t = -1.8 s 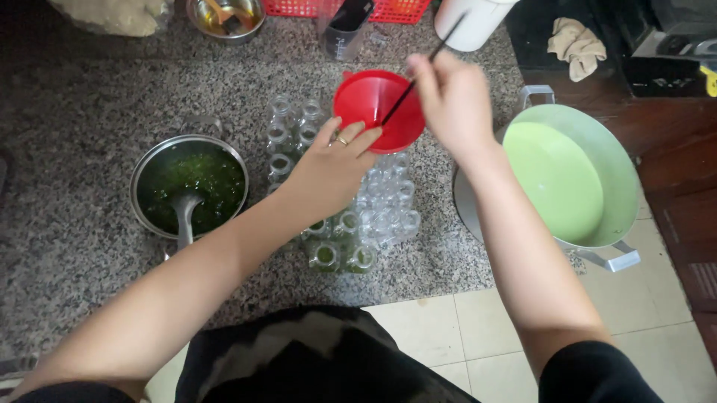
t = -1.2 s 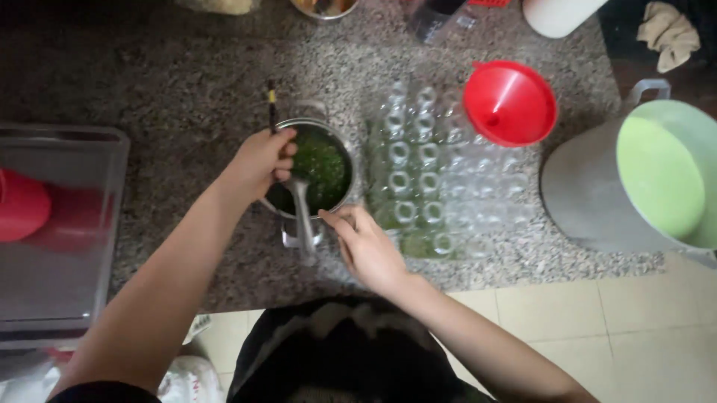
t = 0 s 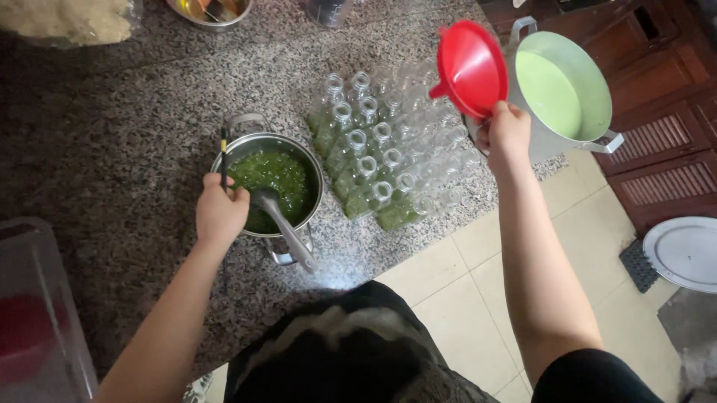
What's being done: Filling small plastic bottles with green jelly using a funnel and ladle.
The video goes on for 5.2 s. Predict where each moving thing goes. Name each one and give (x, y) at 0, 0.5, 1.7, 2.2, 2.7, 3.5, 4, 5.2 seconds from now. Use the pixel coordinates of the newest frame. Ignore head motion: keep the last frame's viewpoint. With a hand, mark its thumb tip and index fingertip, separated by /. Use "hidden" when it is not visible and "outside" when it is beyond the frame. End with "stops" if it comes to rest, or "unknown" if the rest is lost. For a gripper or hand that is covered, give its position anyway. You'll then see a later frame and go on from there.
red plastic funnel: (472, 71) (454, 95) (447, 99) (447, 99) (447, 99) (447, 99) (447, 99) (470, 111)
black chopstick with gold band: (224, 201) (219, 211) (219, 212) (216, 211) (214, 211) (211, 213) (207, 211) (582, 106)
metal ladle: (281, 223) (281, 223) (299, 190) (296, 204) (297, 200) (473, 116) (465, 113) (268, 233)
small steel pot with two handles: (267, 185) (270, 188) (272, 181) (271, 180) (269, 181) (264, 184) (262, 181) (249, 193)
left hand: (241, 193)/(230, 187) (233, 191)/(223, 188) (225, 180)/(223, 176) (224, 179)/(223, 175) (222, 179)/(221, 175) (222, 182)/(219, 176) (217, 178)/(215, 173) (444, 165)/(462, 133)
right hand: (499, 104)/(487, 106) (485, 119)/(474, 120) (312, 206)/(304, 194) (329, 211)/(317, 204) (331, 211)/(321, 203) (515, 143)/(506, 129) (469, 172)/(468, 146) (588, 105)/(577, 96)

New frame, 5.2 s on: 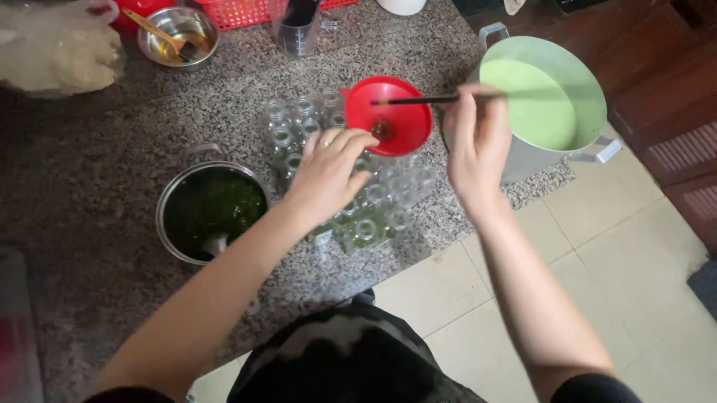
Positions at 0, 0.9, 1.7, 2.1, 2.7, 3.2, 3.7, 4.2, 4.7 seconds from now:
red plastic funnel: (388, 115) (381, 110) (385, 112) (396, 122) (371, 139) stops
black chopstick with gold band: (462, 98) (409, 81) (438, 67) (546, 56) (306, 160) (148, 262) (150, 253) (148, 261) (147, 258)
metal ladle: (220, 247) (220, 247) (220, 247) (220, 247) (220, 247) (212, 259) (230, 232) stops
left hand: (364, 175)/(374, 139) (369, 145)/(372, 145) (368, 145)/(377, 140) (372, 159)/(387, 152) (291, 167)/(313, 157) (144, 222)/(150, 220) (153, 227)/(157, 218) stops
right hand: (466, 96)/(456, 88) (409, 93)/(408, 102) (432, 74)/(422, 82) (569, 49)/(553, 47) (319, 200)/(312, 193) (223, 298)/(204, 288) (226, 239)/(216, 233) (242, 234)/(235, 228) (252, 235)/(244, 229)

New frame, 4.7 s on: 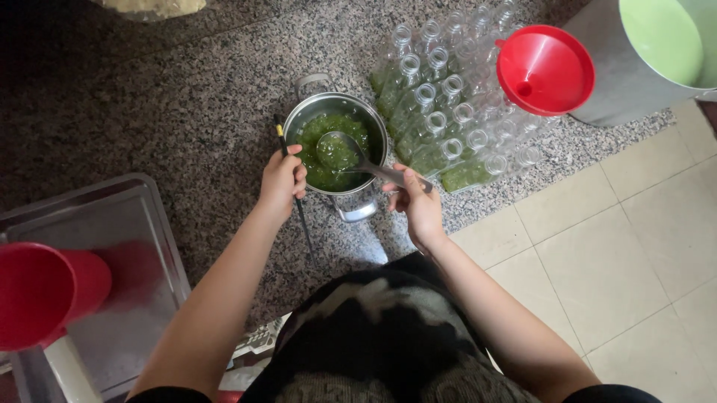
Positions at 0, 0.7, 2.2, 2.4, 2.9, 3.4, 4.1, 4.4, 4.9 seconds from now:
red plastic funnel: (544, 71) (544, 71) (544, 71) (550, 89) (545, 87) (548, 85) (544, 85) (550, 85) (595, 92)
black chopstick with gold band: (295, 188) (323, 185) (657, 101) (659, 62) (649, 55) (622, 61) (599, 79) (603, 76) outside
metal ladle: (366, 166) (584, 91) (344, 186) stops
small steel pot with two handles: (335, 143) (328, 156) stops
left hand: (297, 159)/(299, 148) (329, 156)/(327, 147) (512, 153)/(517, 121) (532, 130)/(555, 112) (538, 127)/(545, 119) (547, 124)/(550, 117) (534, 125)/(542, 119) (542, 124)/(549, 114) (571, 131)/(594, 124)
right hand: (410, 170)/(396, 165) (639, 121)/(630, 103) (678, 91)/(640, 90) (655, 60)/(643, 74) (638, 56)/(634, 75) (612, 69)/(609, 77) (585, 92)/(585, 99) (590, 87)/(589, 100) outside

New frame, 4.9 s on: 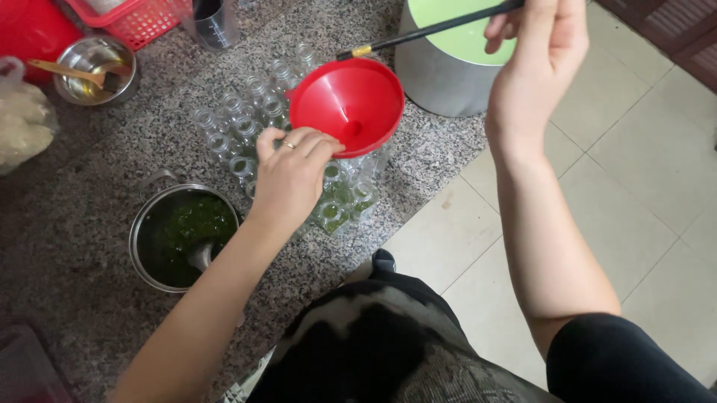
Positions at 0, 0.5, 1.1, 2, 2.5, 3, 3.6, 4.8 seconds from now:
red plastic funnel: (346, 107) (355, 131) (334, 130) stops
black chopstick with gold band: (476, 16) (423, 85) (122, 252) (134, 279) (121, 283) (103, 267) (159, 272) (227, 255)
metal ladle: (204, 260) (204, 260) (204, 260) (202, 256) (202, 243) (208, 216) (358, 152) (207, 273)
small steel pot with two handles: (185, 237) (185, 237) (185, 237) (186, 225) (176, 225) (173, 233) stops
left hand: (327, 158)/(338, 146) (321, 182)/(346, 155) (136, 244)/(140, 239) (133, 258)/(125, 254) (122, 260)/(116, 256) (117, 258)/(99, 257) (170, 262)/(163, 246) (189, 216)/(202, 229)
right hand: outside (430, 82)/(412, 77) (201, 283)/(173, 274) (206, 257)/(198, 254) (206, 251)/(200, 245) (216, 246)/(208, 232) (344, 187)/(348, 162) (231, 279)/(220, 268)

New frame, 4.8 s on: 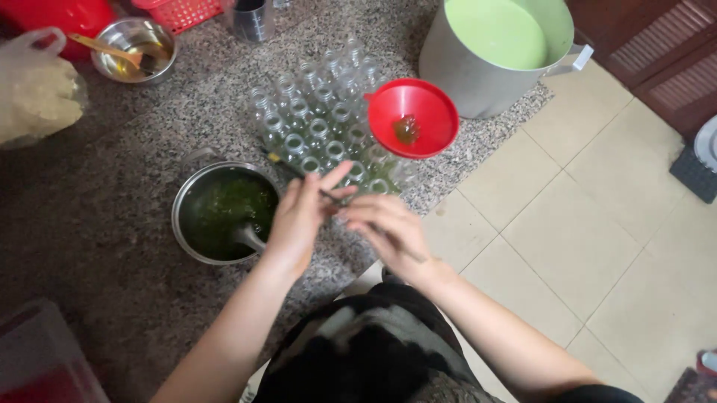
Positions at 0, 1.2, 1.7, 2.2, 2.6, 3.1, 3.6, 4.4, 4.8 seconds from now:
red plastic funnel: (412, 118) (422, 120) (422, 120) (434, 95) (441, 97) stops
black chopstick with gold band: (342, 205) (465, 89) (475, 74) (648, 31) (671, 64) (498, 110) (219, 278) (222, 306) (211, 301)
metal ladle: (253, 241) (253, 241) (253, 241) (253, 241) (253, 241) (253, 241) (253, 241) (265, 218) (261, 209)
left hand: (311, 169)/(317, 182) (418, 161)/(421, 148) (420, 159)/(426, 146) (441, 137)/(445, 128) (442, 132)/(445, 122) (436, 144)/(445, 105) (218, 252)/(209, 243) (240, 276)/(238, 284) (231, 282)/(214, 282)
right hand: (345, 226)/(339, 215) (458, 91)/(464, 99) (466, 71)/(485, 90) outside/(674, 22) outside/(683, 63) (513, 135)/(502, 123) (319, 278)/(294, 267) (283, 220)/(270, 218) (285, 216)/(271, 212)

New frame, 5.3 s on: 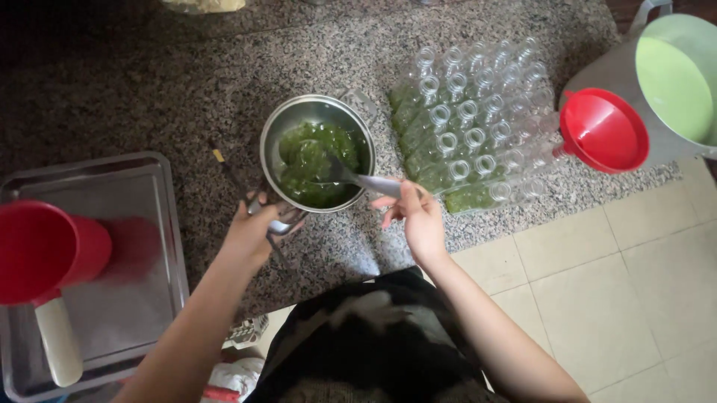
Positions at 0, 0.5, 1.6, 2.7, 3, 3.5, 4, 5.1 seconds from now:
black chopstick with gold band: (249, 205) (228, 206) (450, 346) (305, 253) (305, 233) (295, 237) (517, 185) outside
metal ladle: (347, 176) (345, 195) (702, 165) (391, 189) (362, 179) (350, 182) stops
small steel pot with two handles: (317, 153) (321, 141) (494, 228) (334, 169) (328, 159) stops
left hand: (282, 215)/(261, 201) (265, 217)/(244, 196) (480, 334)/(450, 320) (324, 235)/(301, 230) (322, 221)/(303, 214) (276, 216)/(291, 218) (496, 170)/(515, 173) (613, 168)/(619, 167)
right hand: (406, 181)/(385, 175) (416, 211)/(391, 198) outside (452, 225)/(434, 205) (401, 193)/(390, 180) (401, 223)/(417, 195) (562, 207)/(533, 196) outside

